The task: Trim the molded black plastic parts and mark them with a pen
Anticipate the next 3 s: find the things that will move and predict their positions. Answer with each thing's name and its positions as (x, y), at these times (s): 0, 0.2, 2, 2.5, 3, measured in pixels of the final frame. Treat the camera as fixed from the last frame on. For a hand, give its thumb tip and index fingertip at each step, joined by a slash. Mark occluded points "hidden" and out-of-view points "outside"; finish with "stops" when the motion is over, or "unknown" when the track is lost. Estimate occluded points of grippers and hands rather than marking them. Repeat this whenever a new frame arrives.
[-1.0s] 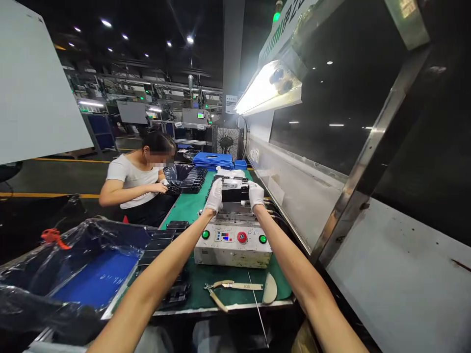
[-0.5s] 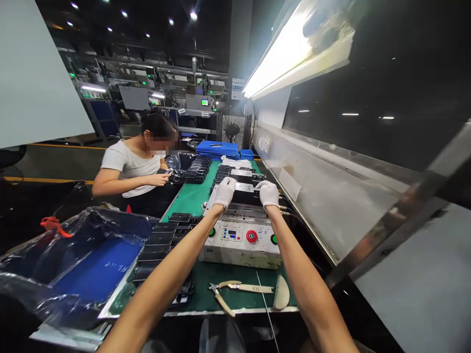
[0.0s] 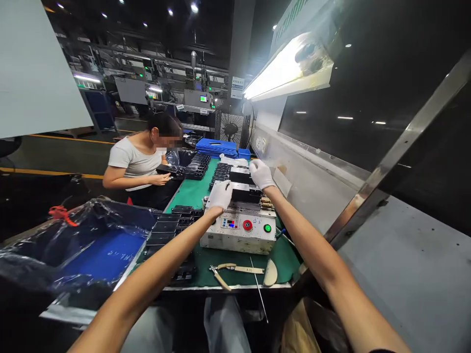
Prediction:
left hand: (231, 189)/(231, 184) (226, 218)/(226, 207) unknown
right hand: (251, 164)/(249, 164) (229, 161)/(231, 149) (231, 160)/(236, 163) unknown

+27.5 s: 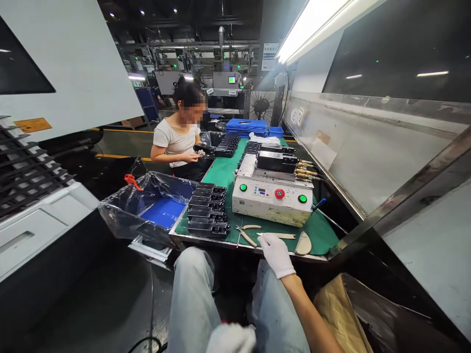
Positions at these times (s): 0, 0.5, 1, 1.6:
left hand: (247, 332)/(247, 343) (212, 235)/(214, 218) (218, 246)/(221, 240) (252, 270)/(244, 274)
right hand: (257, 238)/(255, 245) (279, 236)/(276, 236) (296, 239)/(306, 242) (292, 157)/(287, 149)

